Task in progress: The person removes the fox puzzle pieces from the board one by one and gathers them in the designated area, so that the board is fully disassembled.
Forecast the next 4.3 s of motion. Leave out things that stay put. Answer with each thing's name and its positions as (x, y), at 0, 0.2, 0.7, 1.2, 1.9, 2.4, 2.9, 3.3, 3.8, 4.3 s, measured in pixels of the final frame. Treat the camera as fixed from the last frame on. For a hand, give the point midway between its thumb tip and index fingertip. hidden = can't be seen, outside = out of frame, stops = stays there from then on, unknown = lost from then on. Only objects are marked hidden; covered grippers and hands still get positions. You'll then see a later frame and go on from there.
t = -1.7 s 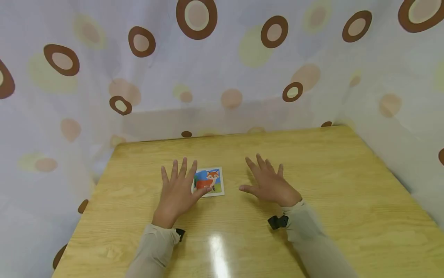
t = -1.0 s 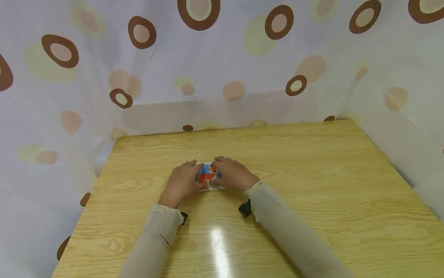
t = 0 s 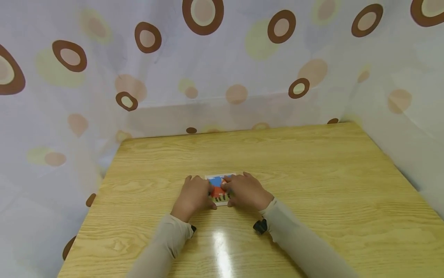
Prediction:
fox puzzle board: (221, 190) (225, 194) (241, 207) (245, 213) (242, 216) stops
left hand: (219, 201) (223, 207) (236, 222) (235, 212) (230, 213) stops
right hand: (231, 198) (236, 203) (249, 214) (251, 220) (234, 204) (236, 204) (232, 205) (235, 205) (232, 205) (231, 205)

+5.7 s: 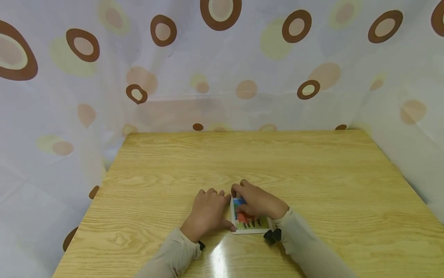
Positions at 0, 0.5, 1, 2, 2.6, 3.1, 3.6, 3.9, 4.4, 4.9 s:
fox puzzle board: (250, 215) (250, 215) (250, 215) (249, 215) (250, 214) (246, 218) (243, 210) (240, 208) (244, 203) (244, 204)
blue and green corner puzzle piece: (238, 203) (238, 204) (237, 204) (238, 202) (244, 196) (266, 184) (276, 180) stops
right hand: (239, 200) (239, 201) (240, 201) (239, 198) (244, 192) (267, 179) (277, 177) (276, 178) (262, 175) (239, 192)

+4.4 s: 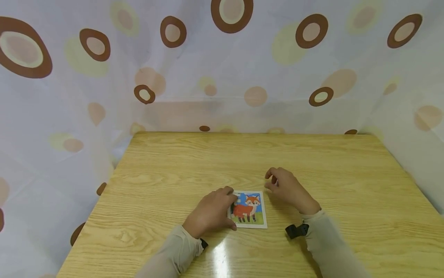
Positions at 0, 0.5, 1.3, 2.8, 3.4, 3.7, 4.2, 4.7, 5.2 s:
blue puzzle piece with fox ear: (247, 198) (243, 198) (243, 196) (273, 183) (297, 181) stops
left hand: (242, 212) (241, 212) (242, 209) (241, 214) (241, 214) (241, 214) (241, 214) (241, 214) (232, 220)
right hand: (268, 181) (243, 197) (242, 195) (273, 180) (300, 177) (299, 179) (300, 180) (299, 177) (270, 178)

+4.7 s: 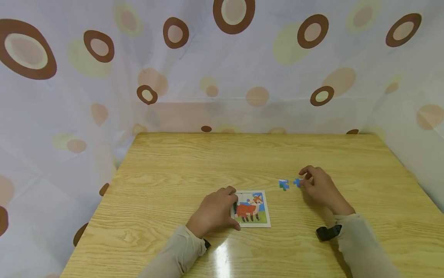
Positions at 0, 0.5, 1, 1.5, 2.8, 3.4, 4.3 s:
fox face puzzle piece: (258, 198) (258, 198) (250, 200) (250, 199) (249, 199) (250, 198) (306, 178)
left hand: (243, 213) (234, 219) (244, 214) stops
right hand: (300, 177) (272, 177) (252, 197) (252, 199) (253, 194) (250, 196) (305, 176)

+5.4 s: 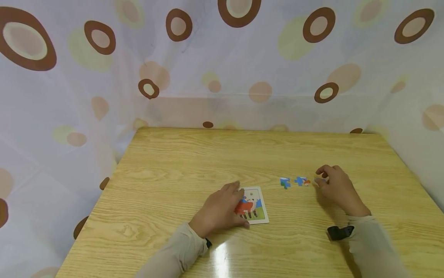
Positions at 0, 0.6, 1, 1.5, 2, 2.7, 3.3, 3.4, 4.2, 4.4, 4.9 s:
green and red puzzle piece: (239, 207) (239, 207) (237, 206) (238, 205) (239, 203) (279, 196) (287, 197) stops
left hand: (250, 205) (237, 206) stops
right hand: (316, 176) (254, 187) (242, 198) (244, 200) (243, 200) (280, 194) (292, 193) (292, 193) (251, 196) stops

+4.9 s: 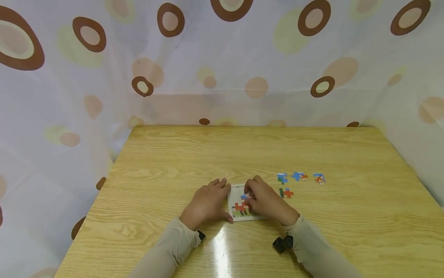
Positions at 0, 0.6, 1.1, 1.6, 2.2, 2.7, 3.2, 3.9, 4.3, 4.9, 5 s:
fox puzzle board: (248, 202) (247, 201) (247, 201) (247, 201) (247, 201) (247, 200) (241, 202) (237, 204) stops
red and blue fox body puzzle piece: (246, 199) (246, 198) (264, 193) (297, 190) (303, 190) stops
right hand: (249, 194) (249, 190) (268, 185) (297, 182) (304, 184) (303, 186) (299, 184) (251, 196) (246, 200) stops

